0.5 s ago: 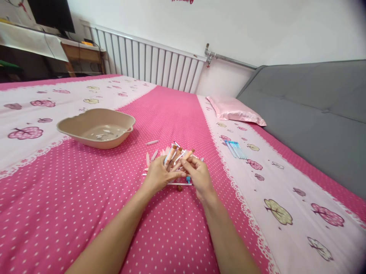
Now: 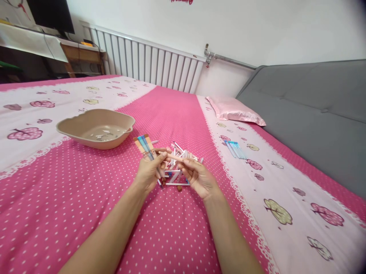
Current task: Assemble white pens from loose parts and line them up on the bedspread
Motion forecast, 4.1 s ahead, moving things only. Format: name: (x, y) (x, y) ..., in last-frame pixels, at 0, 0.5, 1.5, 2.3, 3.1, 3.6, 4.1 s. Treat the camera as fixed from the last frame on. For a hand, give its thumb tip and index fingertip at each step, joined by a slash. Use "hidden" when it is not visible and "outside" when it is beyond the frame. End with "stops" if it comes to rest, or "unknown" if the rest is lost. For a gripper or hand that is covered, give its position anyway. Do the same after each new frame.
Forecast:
bunch of orange and blue pens: (149, 154) (149, 152) (145, 155) (143, 153) (143, 152) (146, 153) (138, 152)
left hand: (170, 153)/(168, 150) (168, 153)/(170, 149) (167, 151)/(158, 156) (165, 150)/(157, 155) (164, 150)/(159, 152) (167, 153)/(163, 149) (161, 149)/(154, 150)
right hand: (184, 162)/(185, 159) (178, 168)/(172, 177) (179, 164)/(177, 159) (181, 164)/(183, 161) (183, 163)/(183, 160) (180, 164)/(178, 170) (189, 164)/(188, 160)

